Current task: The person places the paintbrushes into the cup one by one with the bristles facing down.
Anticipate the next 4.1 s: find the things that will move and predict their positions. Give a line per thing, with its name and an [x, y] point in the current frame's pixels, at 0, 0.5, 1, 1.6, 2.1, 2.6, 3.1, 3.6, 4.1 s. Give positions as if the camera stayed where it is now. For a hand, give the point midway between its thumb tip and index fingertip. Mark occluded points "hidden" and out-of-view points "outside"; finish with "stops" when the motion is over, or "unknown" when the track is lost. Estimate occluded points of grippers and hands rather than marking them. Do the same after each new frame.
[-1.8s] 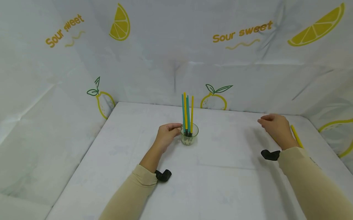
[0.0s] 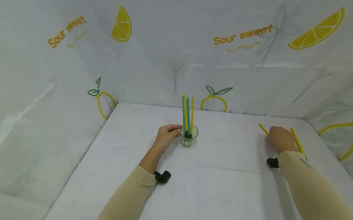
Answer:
yellow flat paintbrush: [277, 143] [248, 126] [224, 108] [198, 109] [194, 118] stops
right hand: [280, 138] [249, 123] [227, 105] [202, 108] [197, 115] [196, 118] [195, 120] [196, 119] [226, 115]

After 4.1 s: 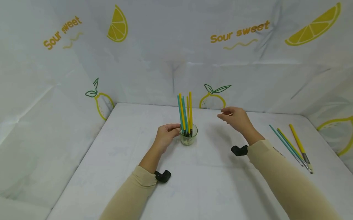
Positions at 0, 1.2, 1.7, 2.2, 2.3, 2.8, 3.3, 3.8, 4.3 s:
thin teal paintbrush: [286, 146] [287, 146] [285, 145] [283, 143] [282, 143] [283, 143] [281, 141] [253, 124] [225, 113]
right hand: [224, 113] [288, 138] unknown

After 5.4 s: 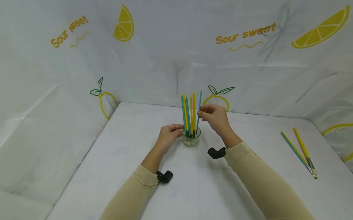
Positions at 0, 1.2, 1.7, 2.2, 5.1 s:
right hand: [202, 111] [200, 117] [200, 117] [214, 114] unknown

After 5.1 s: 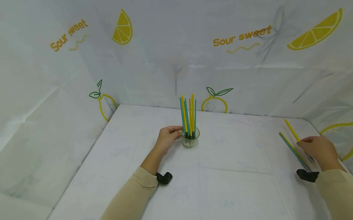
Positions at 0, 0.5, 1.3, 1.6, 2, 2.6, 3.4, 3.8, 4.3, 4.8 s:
wide yellow flat paintbrush: hidden [275, 127] [232, 115] [220, 111] [208, 108] [193, 118] [189, 121] stops

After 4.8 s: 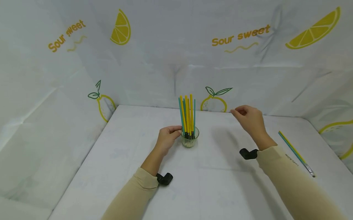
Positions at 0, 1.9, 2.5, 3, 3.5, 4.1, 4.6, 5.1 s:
thin yellow paintbrush: [296, 153] hidden hidden [293, 143] [257, 120] [221, 112] [200, 112] [196, 121]

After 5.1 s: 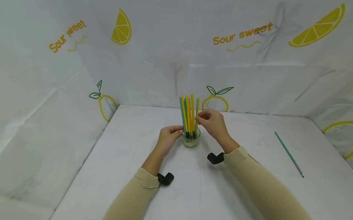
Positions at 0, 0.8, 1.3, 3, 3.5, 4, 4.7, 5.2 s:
teal paintbrush: [289, 155] [289, 155] [289, 155] [290, 155] [288, 153] [287, 152] [236, 119] [214, 108]
right hand: [201, 118] [201, 119] [217, 117] [293, 148] unknown

